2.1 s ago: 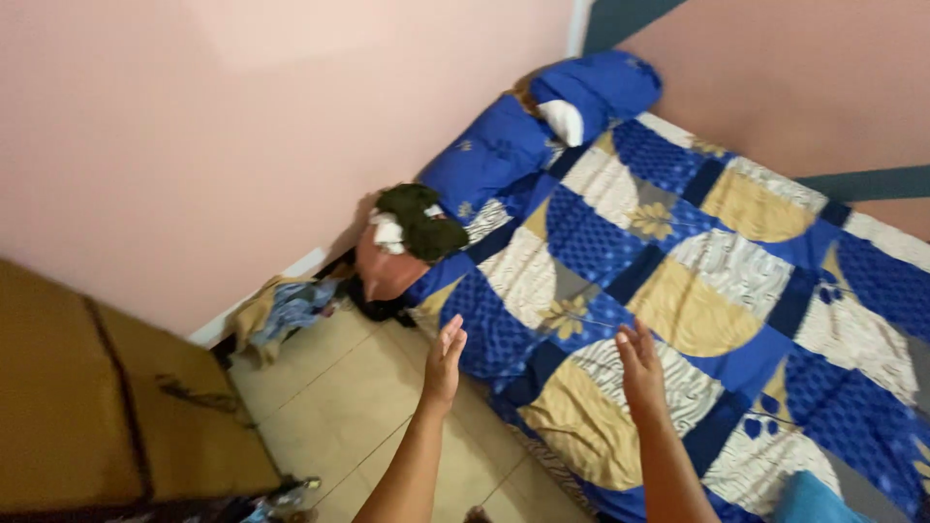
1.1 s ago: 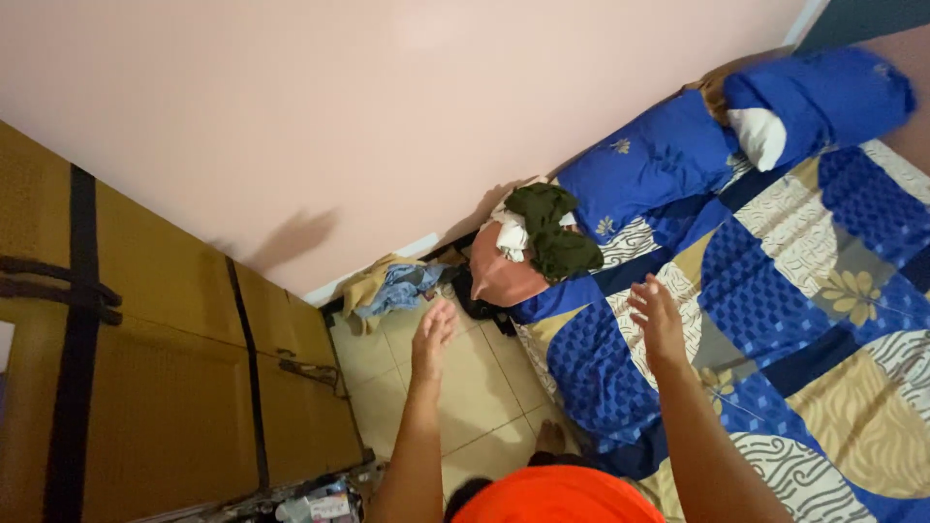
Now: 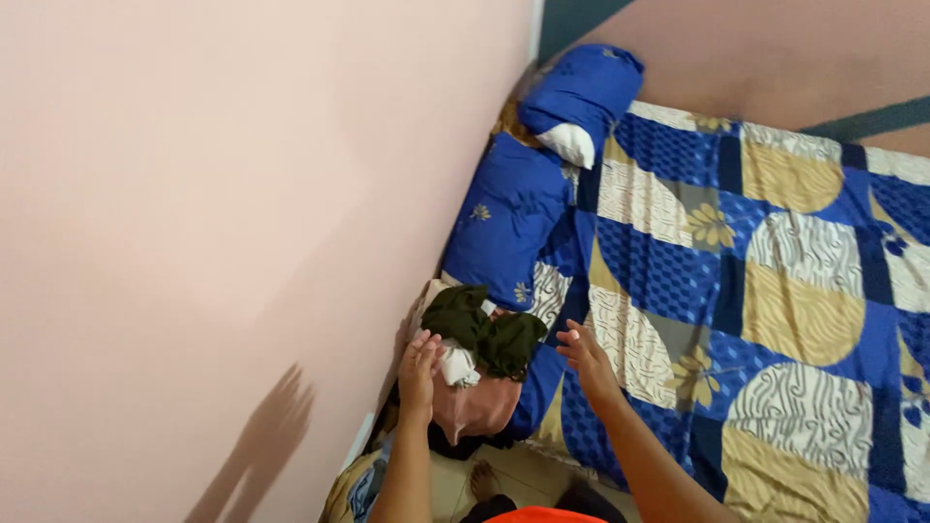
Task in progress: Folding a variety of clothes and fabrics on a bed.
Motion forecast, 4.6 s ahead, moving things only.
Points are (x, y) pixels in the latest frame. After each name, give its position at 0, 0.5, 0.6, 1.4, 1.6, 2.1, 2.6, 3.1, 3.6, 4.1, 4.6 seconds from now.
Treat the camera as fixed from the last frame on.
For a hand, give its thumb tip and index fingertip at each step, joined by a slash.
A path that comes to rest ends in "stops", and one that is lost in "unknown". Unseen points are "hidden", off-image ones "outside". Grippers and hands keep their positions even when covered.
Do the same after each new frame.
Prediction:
olive green fabric garment with ties: (485, 331) (485, 331) (485, 331) (485, 331) (454, 287) (449, 305) (446, 318) (480, 332) (517, 356) (524, 350) (485, 335)
left hand: (430, 344)/(430, 332) (430, 337)/(427, 327) (430, 339)/(426, 330) (430, 318)/(430, 314) (435, 303)/(430, 298) (447, 334)/(437, 325) (461, 336)/(459, 327) (460, 309)/(465, 298) (517, 283)/(511, 289) (508, 250)/(507, 253) (528, 268)/(520, 265)
right hand: (577, 331)/(570, 321) (563, 308)/(554, 303) (550, 306)/(541, 302) (484, 319)/(481, 322) (470, 307)/(470, 308) (458, 331)/(458, 327) (504, 325)/(499, 325) (551, 344)/(549, 338) (534, 323)/(536, 310) (593, 324)/(596, 311) (531, 312)/(557, 244)

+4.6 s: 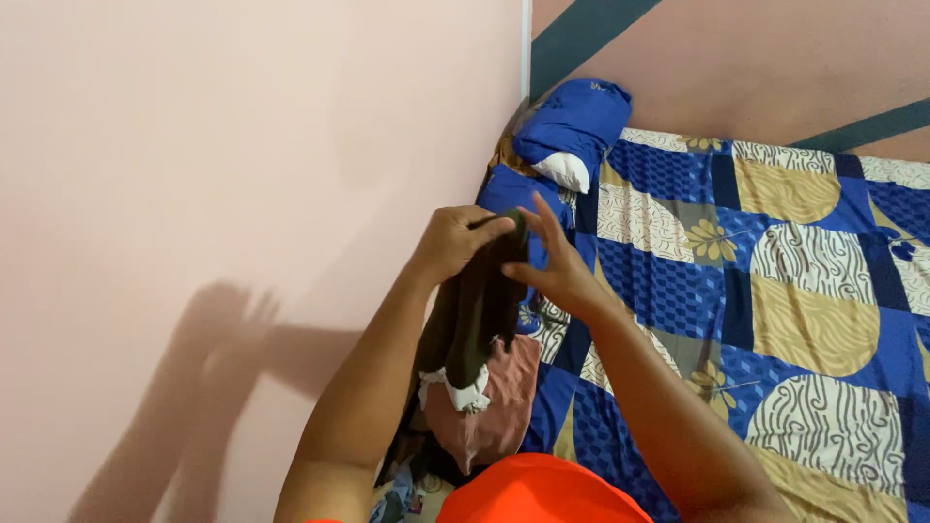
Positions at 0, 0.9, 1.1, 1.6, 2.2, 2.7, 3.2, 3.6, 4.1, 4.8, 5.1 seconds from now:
olive green fabric garment with ties: (475, 302) (576, 293) (601, 289) (557, 303) (570, 304) (569, 329) (580, 360) (597, 369) (592, 332) (580, 305) (561, 343)
left hand: (505, 221)/(500, 226) (458, 315)/(457, 313) (433, 316)/(430, 316) (384, 282)/(387, 273) (373, 249)/(380, 245) (400, 279)/(398, 267) (425, 297)/(416, 290) (429, 293)/(442, 286) (461, 227)/(464, 218) (432, 294)/(446, 284) (430, 369)/(440, 360)
right hand: (513, 267)/(528, 208) (701, 136)/(699, 135) (795, 151)/(790, 150) (808, 244)/(809, 239) (822, 283)/(823, 278) (861, 331)/(865, 329) (898, 419)/(888, 413) outside/(924, 429) (870, 342)/(863, 339) (826, 365)/(823, 357) (753, 434)/(749, 427)

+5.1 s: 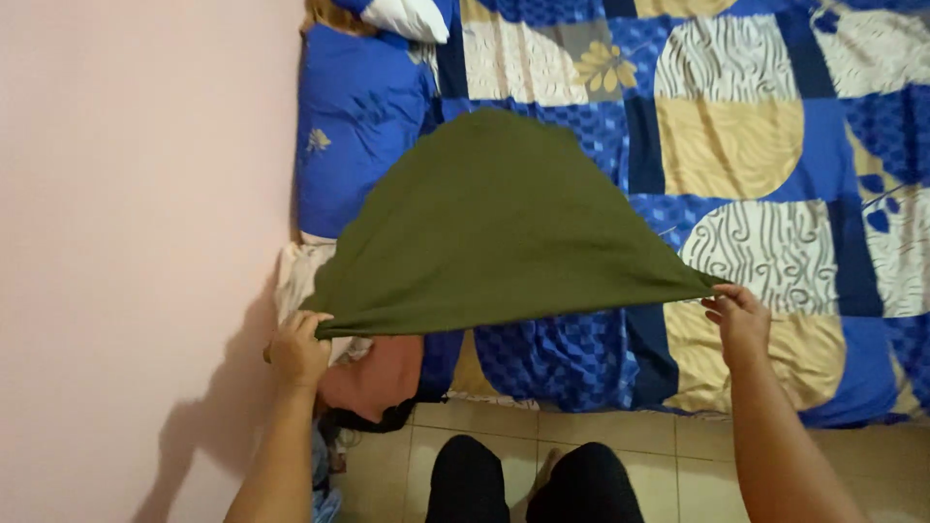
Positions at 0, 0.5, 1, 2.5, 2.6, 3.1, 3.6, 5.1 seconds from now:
olive green fabric garment with ties: (497, 235) (495, 287) (489, 290) (489, 283) (482, 282) (496, 273) (500, 273) (500, 305)
left hand: (316, 329)/(326, 315) (330, 373)/(339, 358) (310, 368)/(318, 356) (307, 265)/(306, 254) (321, 242)/(318, 234) (380, 198)/(380, 193) (412, 186)/(405, 168) (377, 345)/(373, 337)
right hand: (717, 294)/(713, 286) (644, 354)/(643, 348) (637, 364)/(638, 357) (634, 375)/(635, 369) (634, 376)/(635, 369) (631, 376)/(635, 369) (628, 375)/(630, 368) (645, 387)/(654, 388)

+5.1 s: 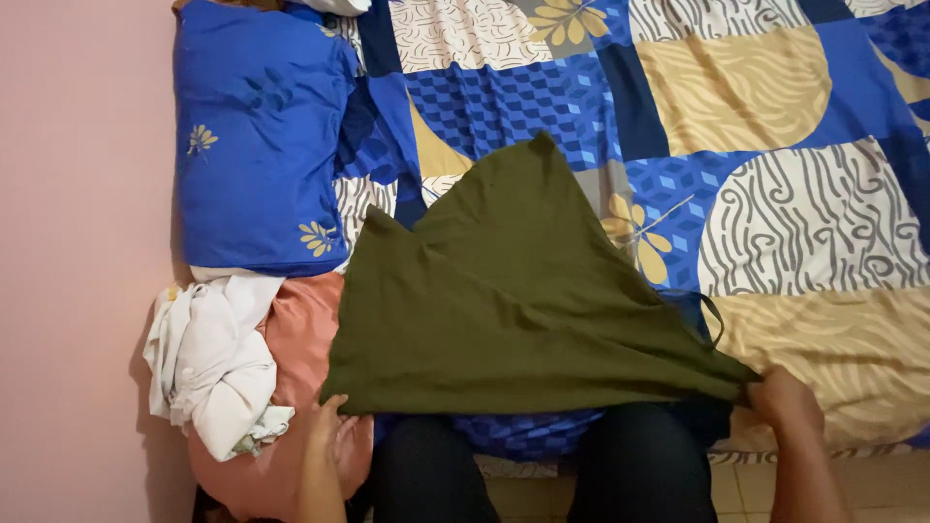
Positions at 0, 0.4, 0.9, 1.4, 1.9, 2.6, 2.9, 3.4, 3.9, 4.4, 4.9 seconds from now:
olive green fabric garment with ties: (511, 302) (507, 300) (507, 300) (511, 291) (508, 286) (563, 299) (561, 297) (546, 302) (528, 303) (521, 310) (526, 314)
left hand: (344, 392)/(339, 381) (333, 358)/(318, 353) (466, 314)/(458, 294) (496, 297)/(459, 273) (500, 298)/(461, 280) (450, 260)/(478, 267) (468, 260)/(472, 257) (441, 282)/(437, 277) (438, 312)/(423, 298) (506, 328)/(493, 308) (504, 298)/(496, 293)
right hand: (745, 385)/(757, 384) (686, 350)/(694, 333) (596, 265)/(599, 247) (541, 220)/(547, 196) (515, 173)/(528, 156) (502, 306)/(493, 261) (518, 324)/(501, 285) (661, 339)/(657, 310) (777, 329)/(803, 322) (762, 347)/(778, 339) (565, 348)/(574, 292)

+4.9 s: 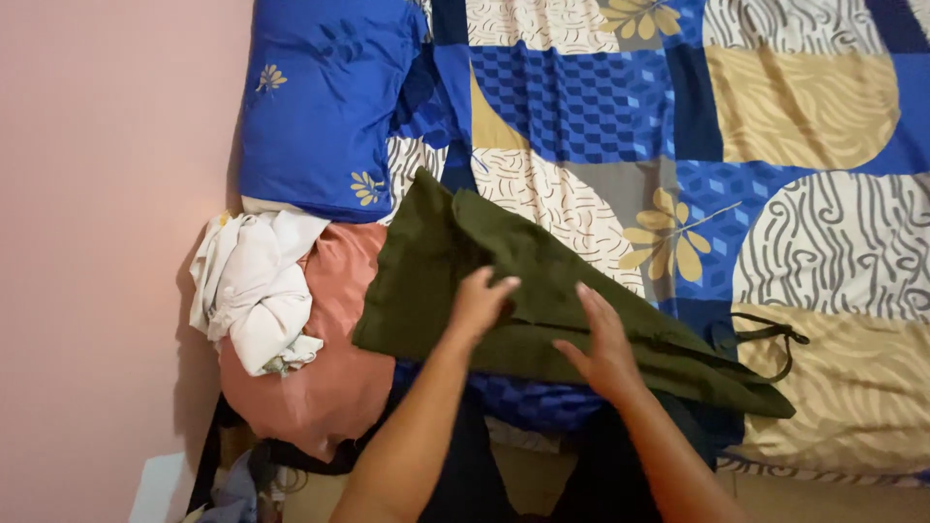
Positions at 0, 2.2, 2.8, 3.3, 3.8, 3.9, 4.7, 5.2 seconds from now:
olive green fabric garment with ties: (530, 302) (600, 28) (562, 208) (546, 322) (547, 344) (544, 346) (547, 325) (553, 311)
left hand: (511, 283)/(504, 276) outside (266, 292)/(270, 277) (257, 380)/(264, 373) (397, 333)/(392, 318) (389, 325)/(378, 307) (742, 441)/(730, 332) (770, 415)/(755, 357)

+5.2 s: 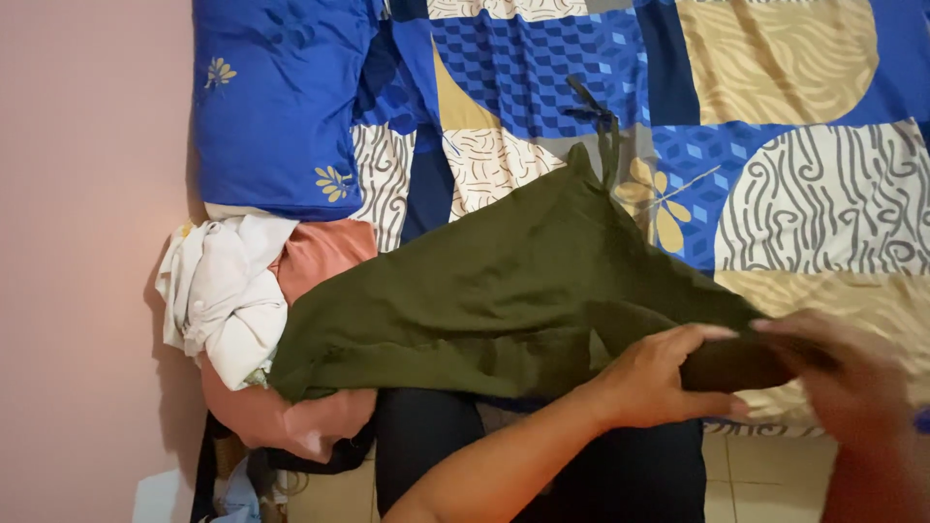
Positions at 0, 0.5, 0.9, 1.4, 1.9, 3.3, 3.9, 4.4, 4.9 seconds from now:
olive green fabric garment with ties: (523, 298) (471, 286) (440, 312) (403, 337) (437, 342) (495, 42) (467, 222) (487, 225) (502, 185)
left hand: (733, 403)/(722, 343) (525, 347)/(530, 347) (354, 387)/(364, 367) (213, 365)/(216, 345) (274, 378)/(274, 371) (164, 111)/(149, 74) (347, 272)/(324, 263) (303, 258)/(316, 262) outside
right hand: (781, 346)/(771, 327) (585, 341)/(567, 313) (622, 264)/(617, 261) (646, 280)/(640, 267) (658, 287)/(647, 272) unknown

